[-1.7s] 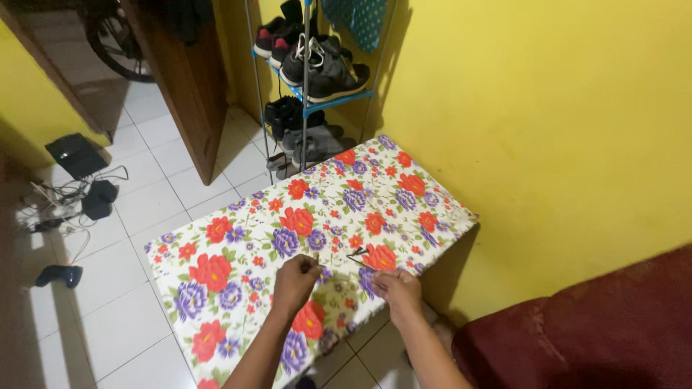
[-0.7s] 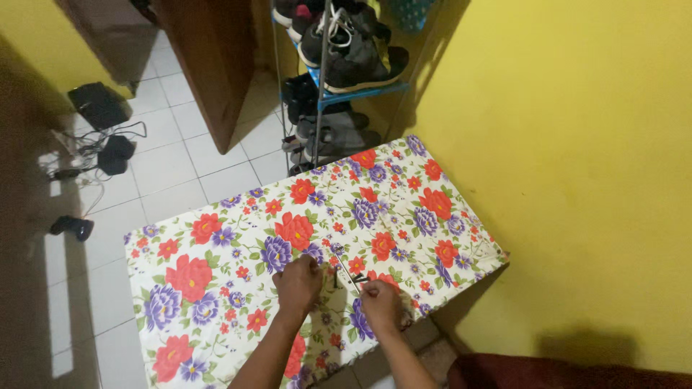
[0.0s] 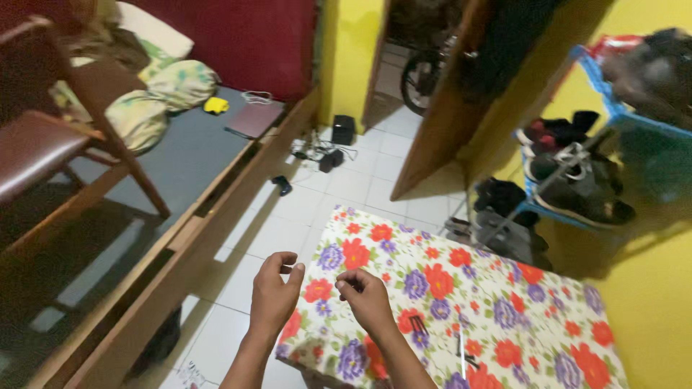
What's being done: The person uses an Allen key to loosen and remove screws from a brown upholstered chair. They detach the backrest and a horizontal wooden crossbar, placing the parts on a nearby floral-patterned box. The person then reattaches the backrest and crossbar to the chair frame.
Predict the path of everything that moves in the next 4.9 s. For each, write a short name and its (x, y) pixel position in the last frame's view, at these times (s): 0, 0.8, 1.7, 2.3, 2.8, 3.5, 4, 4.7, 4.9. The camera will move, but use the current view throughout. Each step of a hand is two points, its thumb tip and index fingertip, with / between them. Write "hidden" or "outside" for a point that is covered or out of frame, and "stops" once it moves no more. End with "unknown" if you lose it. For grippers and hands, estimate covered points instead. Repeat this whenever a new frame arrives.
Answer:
brown padded chair backrest: (22, 59) (22, 59) (22, 59) outside outside outside outside stops
wooden chair frame with brown seat: (49, 157) (49, 157) (49, 157) (49, 157) outside (5, 29) (6, 25) (4, 27) (1, 31)
left hand: (300, 267)/(293, 259) outside outside (11, 37)/outside (30, 33)/(21, 23) (27, 32)/(22, 22) (29, 32)/(23, 25) (28, 34)/(23, 26) (31, 29)/(22, 24)
right hand: (339, 283)/(338, 282) (34, 237)/(35, 236) (48, 74)/(44, 70) (16, 40)/outside (41, 40)/(27, 23) (40, 37)/(32, 19) (39, 32)/(34, 21) (35, 31)/(36, 19) (44, 36)/(33, 20)

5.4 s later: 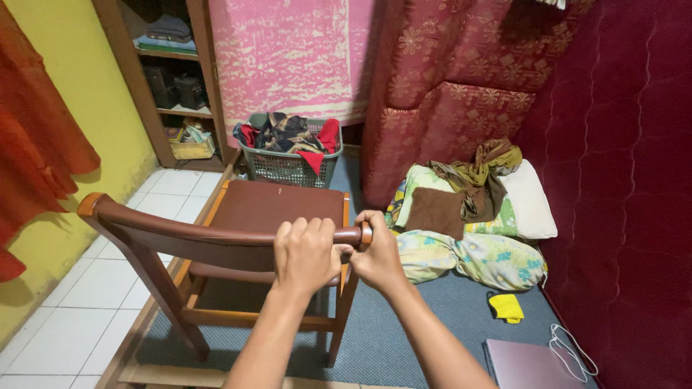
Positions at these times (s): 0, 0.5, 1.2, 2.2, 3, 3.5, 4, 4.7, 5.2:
brown padded chair backrest: (220, 245) (230, 243) (234, 245) (211, 238) (223, 244) (213, 236) (199, 241) (220, 235) (216, 238)
wooden chair frame with brown seat: (268, 249) (269, 245) (203, 249) (201, 231) (210, 235) (220, 229) stops
left hand: (340, 244)/(325, 241) (330, 248)/(315, 223) (110, 239)/(67, 208) (114, 216)/(118, 188) (122, 204)/(115, 189) (140, 234)/(136, 205) (142, 233)/(93, 213) (136, 210)/(169, 212) (141, 211)/(164, 216)
right hand: (341, 245)/(358, 222) (339, 248)/(355, 211) (152, 243)/(157, 217) (110, 216)/(103, 185) (121, 229)/(137, 215) (165, 240)/(174, 222) (268, 218)/(311, 238) (294, 220)/(293, 220) (292, 222)/(295, 226)

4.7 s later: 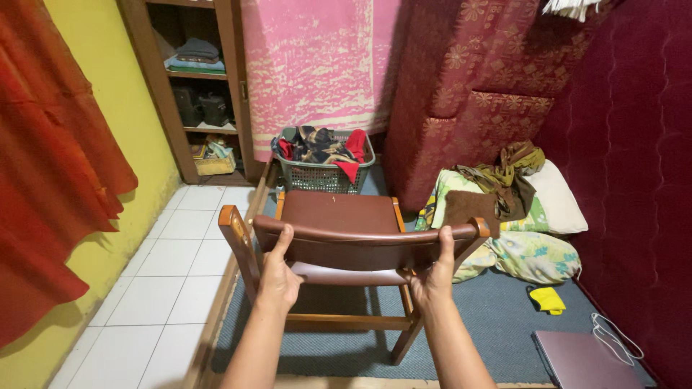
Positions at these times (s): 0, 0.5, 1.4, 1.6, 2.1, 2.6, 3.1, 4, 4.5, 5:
brown padded chair backrest: (362, 250) (355, 253) (353, 258) (352, 256) (360, 252) (355, 259) (352, 263) (358, 255) (355, 252) (357, 243)
wooden chair frame with brown seat: (341, 243) (341, 243) (341, 243) (341, 243) (341, 243) (341, 243) (341, 243) (341, 243) (339, 255) (352, 256)
left hand: (286, 229)/(290, 229) (286, 229)/(284, 233) (283, 236)/(275, 239) (281, 237)/(279, 237) (291, 223)/(285, 233) (284, 239)/(290, 239) (280, 243)/(286, 245) (289, 222)/(283, 253) (290, 233)/(264, 259) (358, 252)/(337, 245)
right hand: (448, 231)/(422, 231) (442, 233)/(423, 237) (438, 236)/(421, 245) (435, 238)/(425, 247) (450, 236)/(427, 240) (435, 237)/(427, 246) (430, 236)/(423, 248) (430, 231)/(440, 260) (424, 262)/(430, 261) (439, 269)/(443, 243)

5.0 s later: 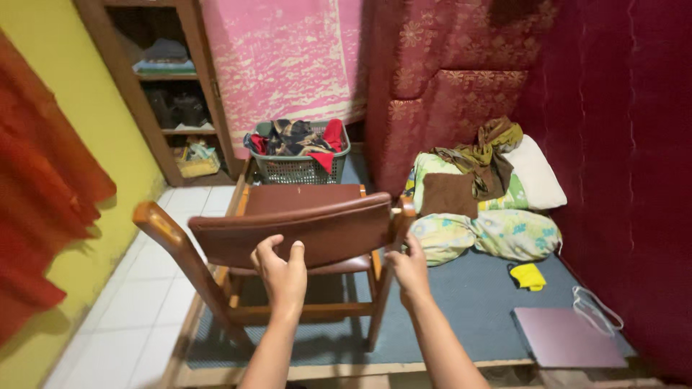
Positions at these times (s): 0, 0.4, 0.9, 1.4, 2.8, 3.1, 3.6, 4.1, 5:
brown padded chair backrest: (297, 234) (297, 220) (285, 229) (288, 222) (305, 225) (308, 227) (306, 226) (310, 244) (310, 224)
wooden chair frame with brown seat: (303, 249) (316, 239) (308, 243) (309, 242) (305, 255) (307, 257) (301, 257) (300, 246) (303, 258)
left hand: (298, 243)/(277, 237) (336, 242)/(326, 236) (334, 246)/(326, 240) (297, 235)/(276, 236) (230, 186)/(228, 220) (229, 193)/(213, 232) (227, 191)/(203, 245) (229, 204)/(238, 228) (232, 184)/(202, 240)
right hand: (389, 256)/(394, 229) (383, 262)/(386, 226) (375, 265)/(376, 238) (374, 261)/(388, 253) (396, 239)/(411, 225) (427, 200)/(413, 206) (425, 204)/(414, 215) (425, 205)/(412, 214) (427, 206)/(411, 208)

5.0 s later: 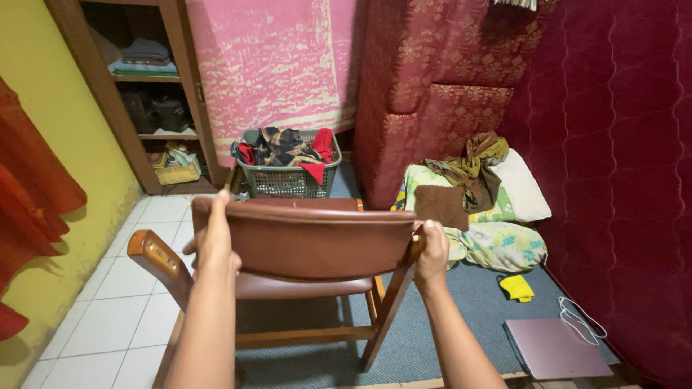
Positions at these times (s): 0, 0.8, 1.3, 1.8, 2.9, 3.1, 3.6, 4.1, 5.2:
brown padded chair backrest: (308, 241) (299, 245) (309, 233) (303, 255) (283, 231) (281, 225) (286, 217) (268, 274) outside
wooden chair frame with brown seat: (301, 279) (296, 283) (300, 274) (297, 264) (296, 268) (292, 268) (285, 275) stops
left hand: (224, 199)/(188, 260) (213, 195)/(192, 241) (224, 187)/(185, 248) (220, 226)/(212, 254) (185, 186)/(193, 190) (179, 190)/(194, 191) (161, 221)/(193, 217) (132, 303)/(189, 283) unknown
right hand: (432, 223)/(415, 225) (427, 223)/(414, 230) (435, 219)/(421, 228) (427, 221)/(412, 226) (429, 220)/(413, 224) (425, 220)/(410, 225) (395, 207)/(403, 187) (386, 225)/(371, 218) outside

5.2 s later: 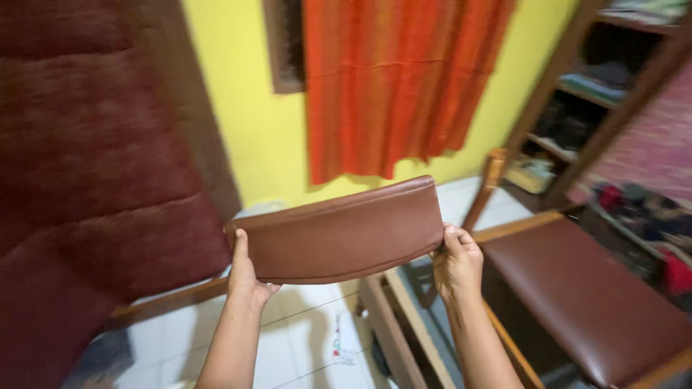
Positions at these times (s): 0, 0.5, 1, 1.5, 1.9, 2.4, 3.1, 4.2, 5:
brown padded chair backrest: (339, 236) (137, 291) outside outside outside outside outside hidden hidden
left hand: (238, 230)/(262, 237) outside/(29, 323) outside outside outside outside (142, 321)/(150, 312) (429, 222)/(430, 221) (445, 205)/(433, 188)
right hand: (453, 229)/(446, 230) (283, 239)/(274, 240) (126, 311)/(119, 323) (58, 385)/outside outside (93, 376)/(83, 380) (265, 281)/(271, 272) (482, 257)/(485, 257) (509, 288)/(519, 290)

